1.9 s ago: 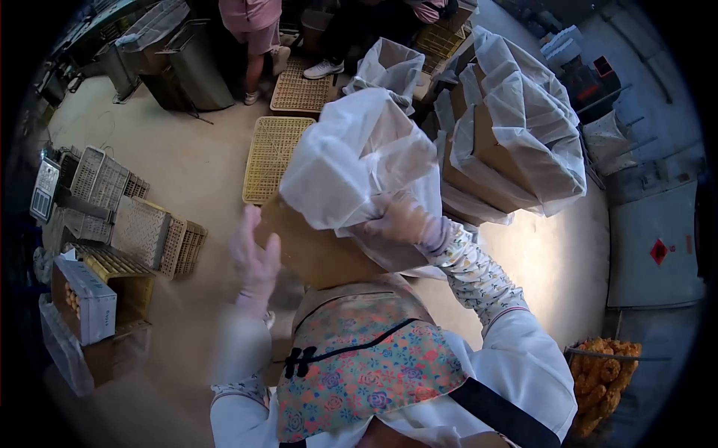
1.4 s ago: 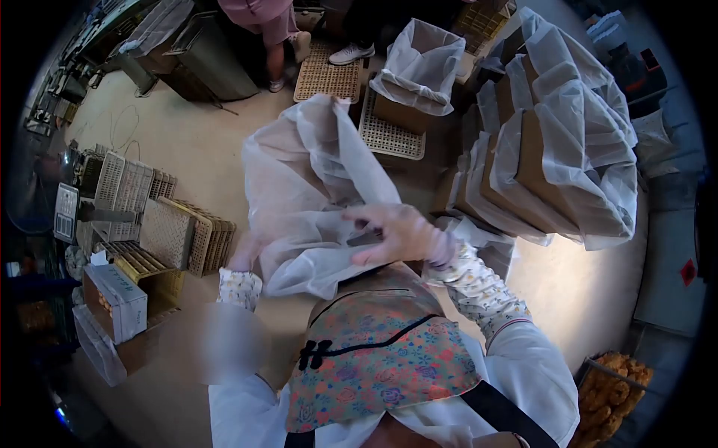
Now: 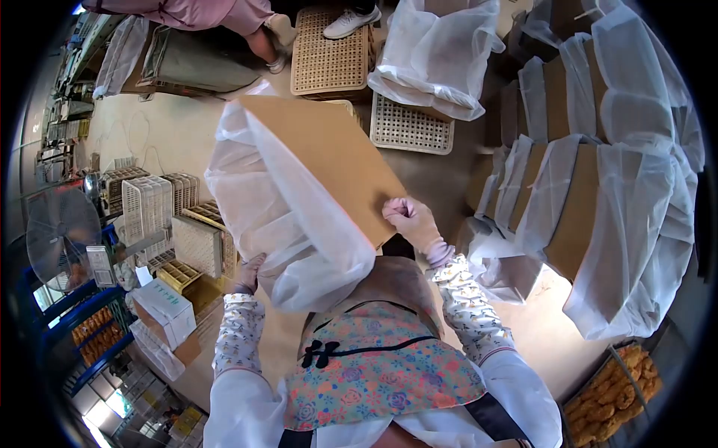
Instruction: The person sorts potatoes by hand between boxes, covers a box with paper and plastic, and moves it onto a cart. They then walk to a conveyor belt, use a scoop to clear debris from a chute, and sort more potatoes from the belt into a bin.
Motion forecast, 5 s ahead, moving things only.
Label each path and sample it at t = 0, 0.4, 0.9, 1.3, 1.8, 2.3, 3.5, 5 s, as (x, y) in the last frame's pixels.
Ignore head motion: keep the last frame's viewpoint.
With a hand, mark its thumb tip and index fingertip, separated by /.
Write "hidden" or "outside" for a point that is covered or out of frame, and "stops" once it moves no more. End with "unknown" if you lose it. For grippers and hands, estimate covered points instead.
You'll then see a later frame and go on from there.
cardboard box with white liner: (305, 199) (313, 199) (295, 198) (293, 194) (308, 201) (297, 192) (247, 195) (324, 201)
left hand: (261, 260)/(266, 258) (281, 240)/(278, 243) (278, 247)/(273, 244) (290, 253)/(288, 253) (293, 263)/(288, 264) (283, 254)/(279, 253) (227, 181)/(222, 163) (313, 283)/(307, 266)
right hand: (386, 212)/(388, 207) (313, 149)/(329, 120) (312, 129)/(318, 125) (300, 125)/(300, 120) (337, 107)/(338, 113) (322, 116)/(324, 121) (304, 146)/(299, 139) (389, 261)/(388, 248)

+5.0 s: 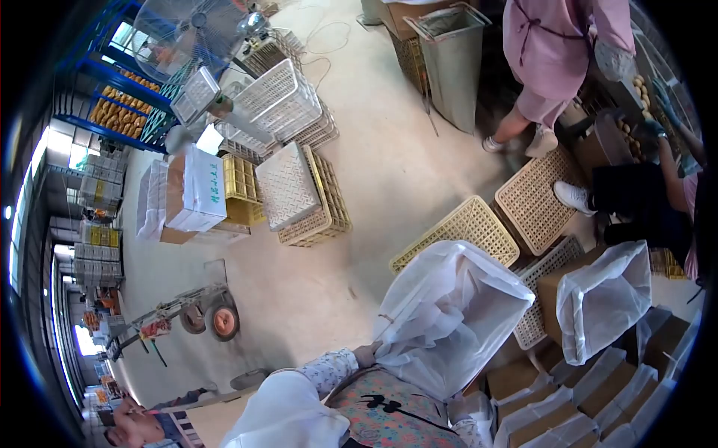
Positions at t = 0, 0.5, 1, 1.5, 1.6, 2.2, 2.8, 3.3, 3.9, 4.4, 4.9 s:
cardboard box with white liner: (451, 317) (474, 281) (457, 293) (434, 292) (442, 297) (433, 308) (515, 299) (518, 318) (539, 317) (550, 319) (585, 290)
left hand: (380, 362)/(385, 342) (408, 337)/(400, 325) (385, 345)/(384, 337) (330, 382)/(331, 371) (327, 391)/(332, 380) (346, 389)/(345, 373) (477, 416)/(477, 408) (334, 410)/(331, 405) (340, 403)/(341, 400) (296, 354)/(299, 354) (284, 288)/(291, 288)
right hand: (444, 398)/(449, 388) (479, 385)/(485, 368) (501, 381)/(499, 371) (449, 399)/(453, 392) (444, 422)/(445, 414) outside/(470, 438) (576, 384)/(580, 378) (592, 369)/(595, 365) (507, 366)/(514, 362) (490, 370)/(500, 367) (452, 301)/(453, 305)

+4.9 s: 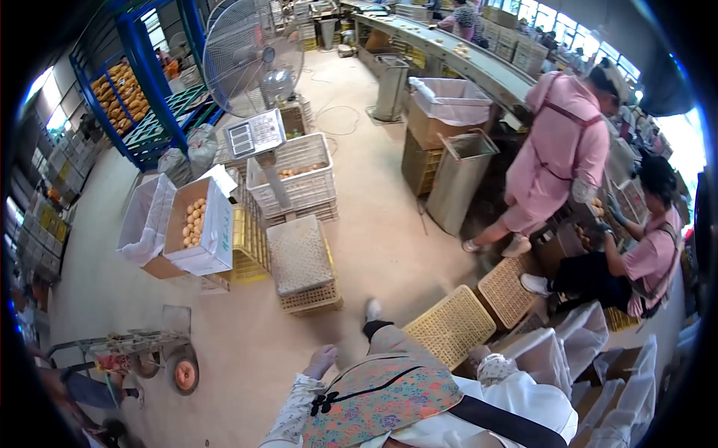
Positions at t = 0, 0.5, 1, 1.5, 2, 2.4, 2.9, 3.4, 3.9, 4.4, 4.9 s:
left hand: (334, 350)/(336, 351) (322, 275)/(323, 282) (333, 179)/(331, 183) (349, 113)/(349, 117) (330, 108)/(329, 111) (332, 64)/(332, 66) (325, 56)/(325, 58) (323, 40)/(323, 42) (318, 36)/(317, 38) (299, 23)/(298, 24) (301, 9)/(300, 9)
right hand: (468, 357)/(468, 360) (435, 245)/(434, 246) (405, 130)/(406, 133) (404, 70)/(404, 71) (371, 55)/(371, 58) (372, 55)/(374, 59) (352, 31)/(352, 33) (352, 28)/(354, 31) (344, 24)/(345, 26) (324, 15)/(324, 16) (317, 18)/(317, 19)

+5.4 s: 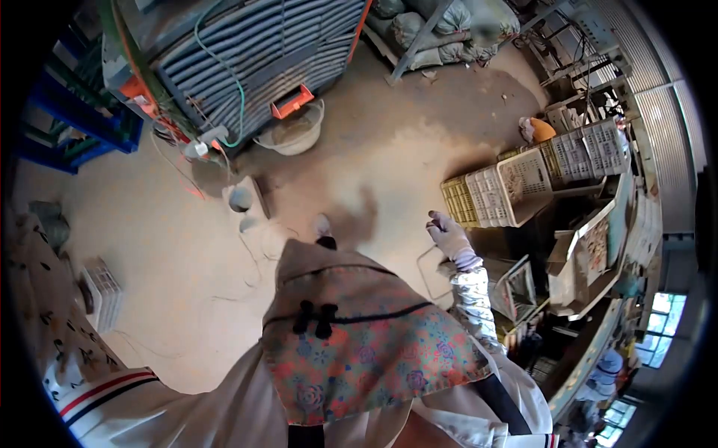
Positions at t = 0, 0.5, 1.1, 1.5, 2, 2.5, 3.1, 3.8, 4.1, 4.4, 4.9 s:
left hand: (315, 370)/(310, 365) (327, 320)/(322, 317) unknown
right hand: (431, 228)/(433, 216) (422, 153)/(420, 145) (420, 104)/(417, 100) (425, 107)/(423, 106) (429, 126)/(428, 125) (432, 251)/(433, 249) (538, 369)/(542, 363) (575, 360)/(580, 355) (567, 362)/(571, 360) (568, 339)/(569, 337) (593, 270)/(593, 269)

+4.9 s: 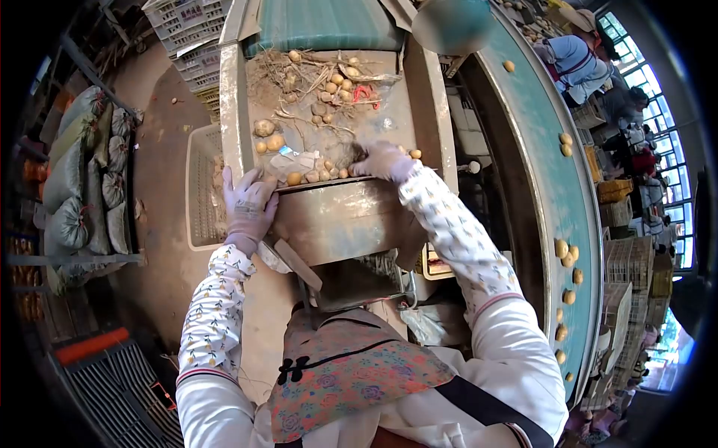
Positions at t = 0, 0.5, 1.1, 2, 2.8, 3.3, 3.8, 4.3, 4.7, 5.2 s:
bunch of dry stalks with red string: (337, 92) (337, 92) (337, 92) (337, 92) (347, 73) (343, 90) (375, 58) (385, 91) (276, 74) (193, 164)
large rough potato: (264, 128) (264, 128) (264, 111) hidden hidden hidden hidden hidden hidden hidden
left hand: (275, 194)/(274, 184) (272, 192)/(269, 179) (270, 193)/(266, 181) (272, 190)/(269, 176) (271, 189)/(268, 175) (270, 191)/(267, 177) (304, 62)/(304, 57) (387, 76)/(399, 73) (251, 45)/(261, 38) (179, 162)/(176, 146)
right hand: (361, 149)/(365, 137) (310, 143)/(320, 125) (248, 118)/(255, 105) (303, 132)/(305, 112) (299, 76)/(312, 65) (330, 85)/(340, 76) (377, 43)/(388, 32) (365, 94)/(391, 63) (378, 127)/(385, 111) (357, 158)/(359, 153)

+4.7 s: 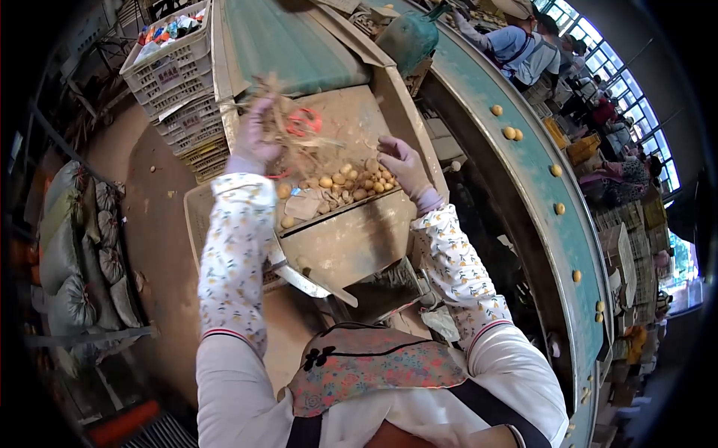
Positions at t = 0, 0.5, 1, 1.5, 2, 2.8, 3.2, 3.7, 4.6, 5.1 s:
bunch of dry stalks with red string: (292, 125) (201, 223) (250, 240) stops
clump of fine roots and dirt: (277, 119) (277, 119) (277, 119) hidden hidden (313, 135) (303, 128) (313, 135) (338, 110) (185, 188)
left hand: (267, 102)/(273, 95) (190, 223)/(183, 208) (277, 117)/(266, 94) (308, 166)/(308, 162) (315, 150)/(319, 143) (330, 150)/(333, 141) (308, 136)/(307, 128) (317, 139)/(320, 131) (349, 109)/(342, 104) (200, 181)/(196, 178)
right hand: (379, 156)/(380, 142) (363, 187)/(362, 182) (362, 183)/(361, 179) (364, 182)/(362, 178) (365, 182)/(365, 172) (367, 175)/(371, 155) (367, 175)/(371, 154) (369, 173)/(371, 153) (367, 172)/(369, 162) (365, 172)/(367, 163)

